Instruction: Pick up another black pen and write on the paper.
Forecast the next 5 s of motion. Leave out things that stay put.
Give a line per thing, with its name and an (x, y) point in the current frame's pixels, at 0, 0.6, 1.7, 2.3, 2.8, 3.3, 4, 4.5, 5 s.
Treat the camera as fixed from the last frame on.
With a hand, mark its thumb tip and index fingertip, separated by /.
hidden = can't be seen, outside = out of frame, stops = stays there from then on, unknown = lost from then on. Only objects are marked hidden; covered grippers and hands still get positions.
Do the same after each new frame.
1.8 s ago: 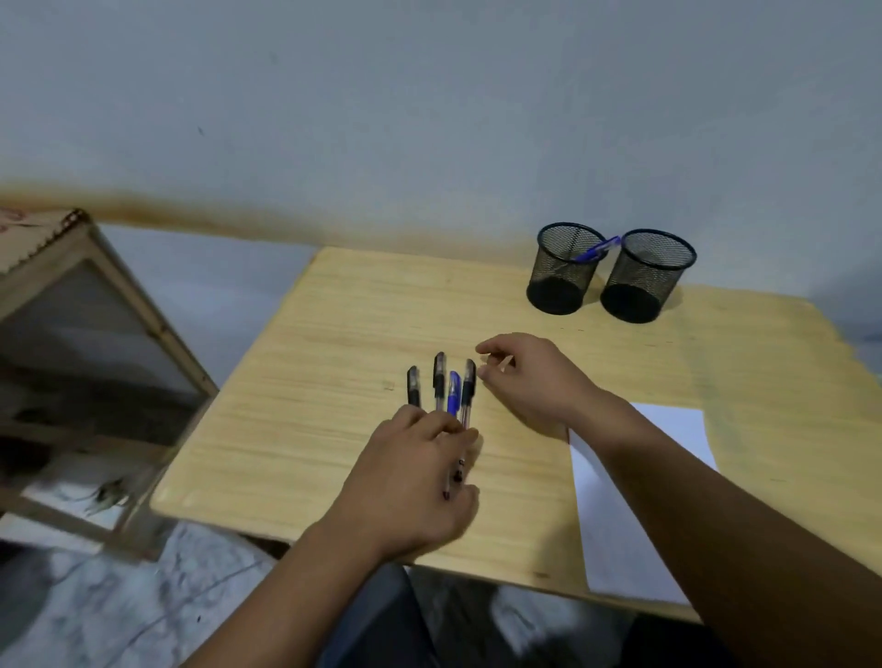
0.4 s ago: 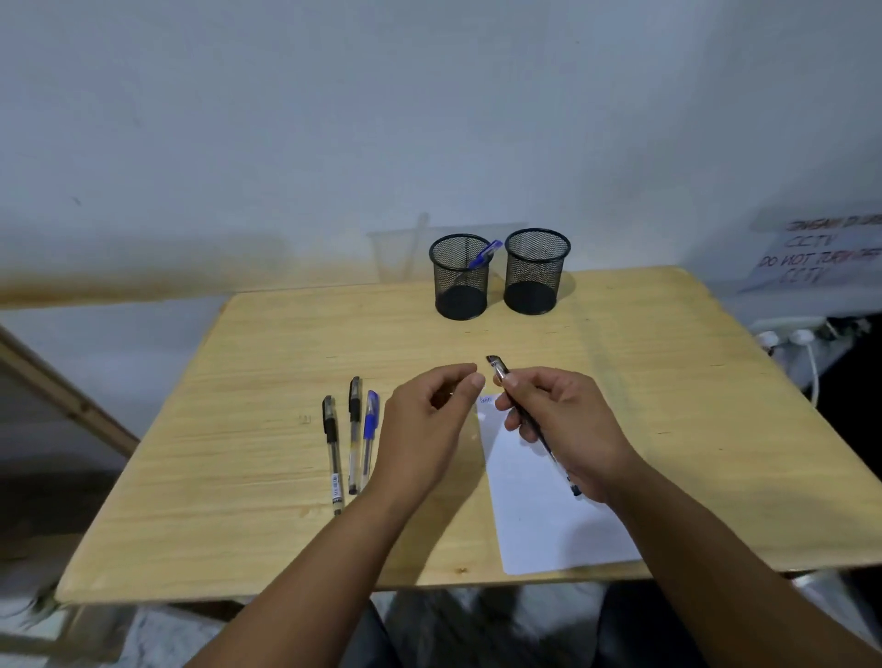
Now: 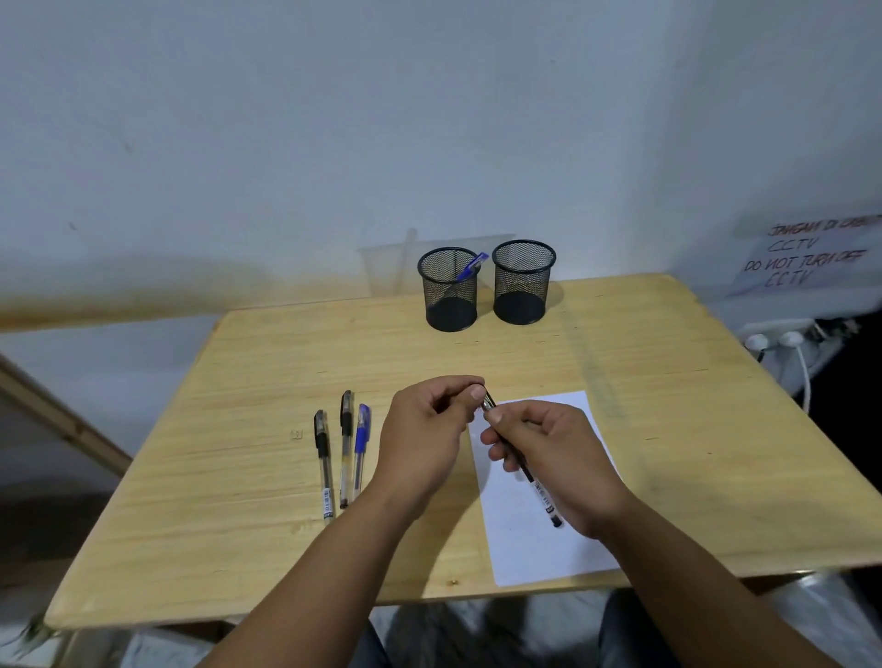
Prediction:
black gel pen: (521, 461) (509, 434) (543, 455) (548, 383) (544, 382) (540, 383) (541, 383) (543, 381) (548, 379)
black pen cap: (487, 399) (485, 391) (412, 400) stops
left hand: (478, 385)/(487, 380) (474, 378)/(484, 372) (487, 436)/(472, 402) (491, 446)/(463, 394) stops
right hand: (493, 409)/(483, 422) (487, 404)/(487, 427) (533, 416)/(518, 400) (514, 396)/(507, 391) (501, 395)/(503, 396) stops

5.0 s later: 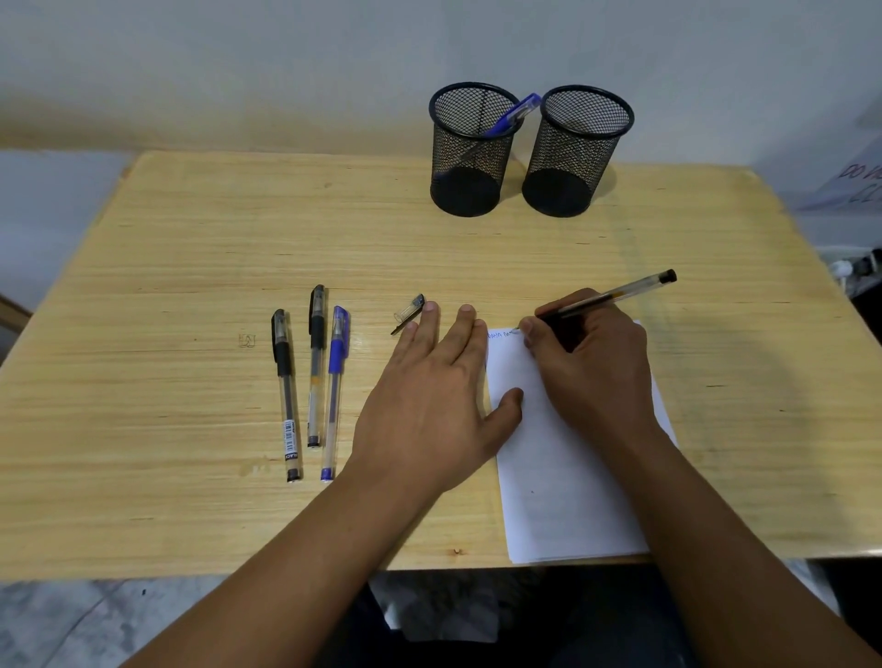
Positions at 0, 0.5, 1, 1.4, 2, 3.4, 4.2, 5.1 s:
black gel pen: (601, 300) (601, 300) (599, 300) (599, 301) (620, 291) (657, 383) (594, 378) (622, 185)
black pen cap: (411, 310) (411, 310) (411, 310) (411, 310) (411, 310) (431, 353) (465, 374) (567, 264)
left hand: (520, 384)/(483, 308) (521, 383)/(482, 307) (521, 383)/(482, 306) (519, 383)/(481, 305) (521, 383)/(480, 303) (421, 334)/(412, 332) (443, 364)/(442, 370) (463, 278)/(473, 289)
right hand: (530, 317)/(534, 319) (532, 321)/(537, 319) (533, 317)/(537, 318) (534, 320)/(540, 319) (552, 299)/(554, 303) (535, 395)/(548, 384) (490, 387)/(499, 367) (582, 226)/(570, 204)

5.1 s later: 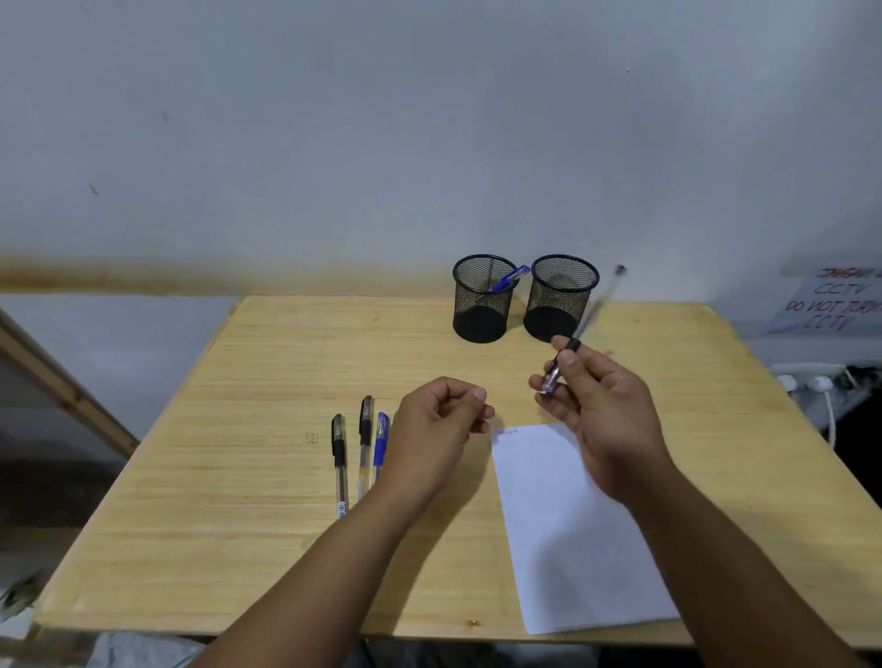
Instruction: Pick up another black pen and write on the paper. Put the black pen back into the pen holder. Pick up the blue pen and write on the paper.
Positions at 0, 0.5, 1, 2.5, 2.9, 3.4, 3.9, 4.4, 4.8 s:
black gel pen: (582, 332) (524, 279) (484, 294) (498, 287) stops
black pen cap: (550, 383) hidden hidden (522, 269) stops
blue gel pen: (379, 452) (379, 452) (379, 452) (407, 452) (507, 401) (545, 440) (544, 461) (569, 501) (586, 478)
blue pen cap: (383, 426) (383, 426) (383, 426) (413, 398) (519, 347) (521, 406) (515, 421) (475, 409) (465, 405)
left hand: (478, 392)/(485, 400) (500, 333)/(465, 310) (490, 326)/(473, 306) (407, 533)/(406, 494) (491, 491)/(494, 466) (507, 414)/(514, 404) (512, 416)/(528, 422) (472, 391)/(464, 391) (450, 385)/(449, 387)
right hand: (559, 357)/(550, 342) (550, 267)/(545, 267) (487, 275)/(493, 276) (403, 395)/(405, 388) (505, 380)/(502, 358) (535, 423)/(521, 420) (521, 440)/(518, 467) (558, 464)/(558, 428) (569, 454)/(553, 439)

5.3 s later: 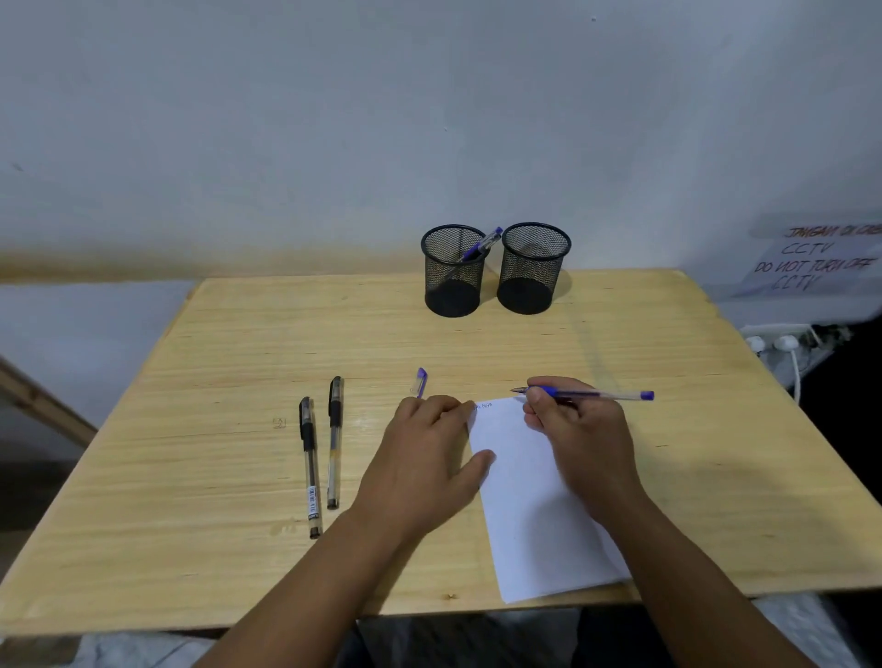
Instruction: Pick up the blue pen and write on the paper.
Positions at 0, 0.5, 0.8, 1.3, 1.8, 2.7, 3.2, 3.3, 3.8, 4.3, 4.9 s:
blue gel pen: (584, 394) (565, 376) (562, 378) (561, 379) (558, 377) (563, 376) (562, 373) (561, 374) (562, 373) (579, 373) (607, 395)
left hand: (489, 451)/(475, 405) (490, 449)/(472, 407) (492, 446)/(467, 382) stops
right hand: (535, 389)/(530, 385) (514, 387)/(520, 387) (511, 388)/(518, 392) (508, 390)/(515, 392) (505, 391)/(514, 394) (508, 391)/(519, 392) (510, 389)/(521, 388) (510, 392)/(522, 390) (510, 387)/(522, 386) (523, 382)/(533, 383) (560, 392)/(552, 397)

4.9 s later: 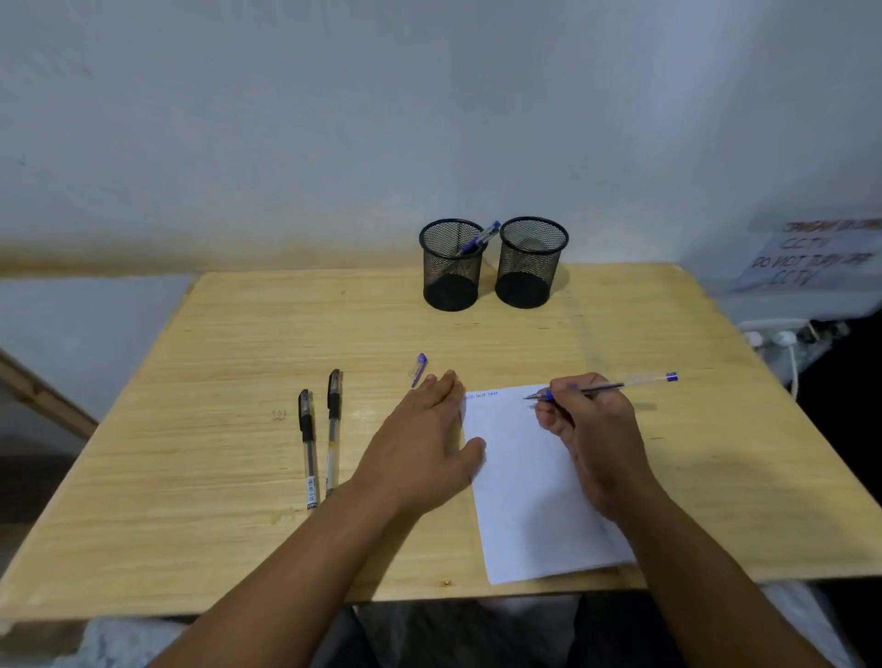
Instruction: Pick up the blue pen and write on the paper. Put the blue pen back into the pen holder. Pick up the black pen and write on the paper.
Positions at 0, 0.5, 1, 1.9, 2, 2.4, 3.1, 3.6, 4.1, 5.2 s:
blue gel pen: (602, 387) (604, 404) (594, 418) (558, 426) (559, 435) (559, 424) (527, 250) (470, 246) (466, 254) (464, 256)
blue pen cap: (419, 366) (421, 358) (452, 389) (475, 410) (474, 410) (481, 409) (571, 258) (500, 230) (488, 234) (490, 233)
black gel pen: (333, 432) (333, 432) (333, 432) (333, 432) (333, 432) (333, 432) (333, 432) (333, 432) (333, 432) (349, 422)
black pen cap: (335, 381) (335, 381) (335, 381) (335, 381) (335, 381) (335, 381) (335, 381) (335, 381) (335, 381) (343, 366)
left hand: (479, 434)/(461, 372) (423, 357)/(424, 344) (452, 384)/(435, 385) (462, 409)/(463, 410) (465, 410)/(463, 409) (467, 410)/(467, 412) (458, 307)/(431, 282) (458, 291)/(443, 278) (445, 306)/(421, 281) (365, 489)/(366, 458)
right hand: (556, 384)/(548, 390) (558, 399)/(550, 406) (544, 419)/(549, 408) (501, 428)/(508, 414) (501, 433)/(509, 420) (502, 421)/(508, 411) (542, 246)/(537, 244) (475, 231)/(477, 229) (476, 244)/(484, 215) (335, 370)/(337, 350)

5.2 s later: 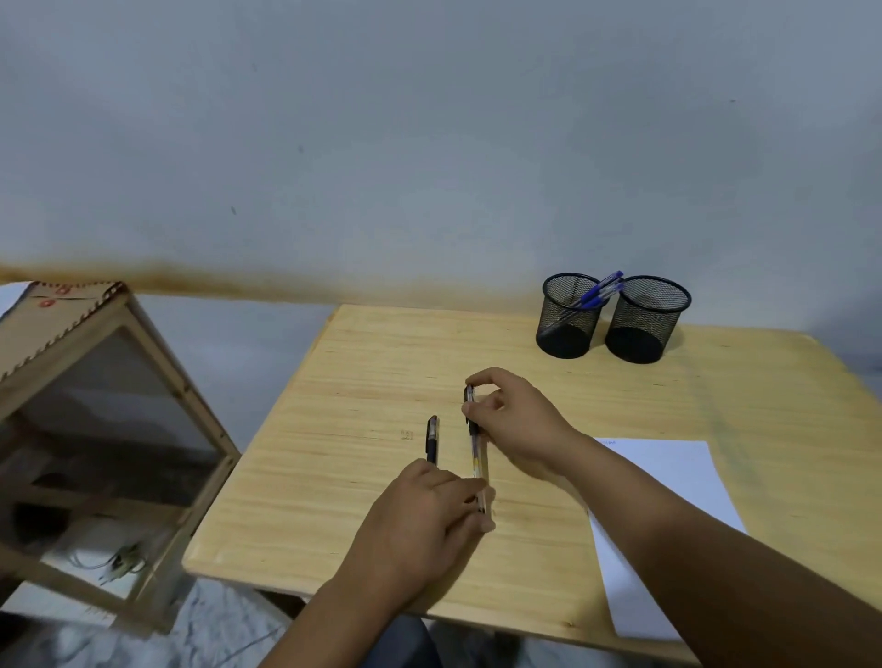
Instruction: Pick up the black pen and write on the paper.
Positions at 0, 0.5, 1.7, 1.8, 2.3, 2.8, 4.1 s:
black gel pen: (477, 450) (643, 461) (687, 523) (692, 524) (707, 510) (743, 457) (687, 423)
black pen cap: (470, 398) (586, 400) (547, 422) (537, 429) (534, 425) stops
left hand: (495, 515)/(491, 487) (592, 462)/(604, 448) (562, 404)/(550, 396) (553, 410)/(544, 412) (585, 433)/(578, 410) (622, 500)/(591, 447) (629, 502)/(586, 419)
right hand: (465, 401)/(465, 384) (600, 422)/(591, 410) (650, 491)/(643, 457) (653, 490)/(653, 459) (674, 484)/(653, 451) (674, 446)/(664, 442) (634, 433)/(637, 438)

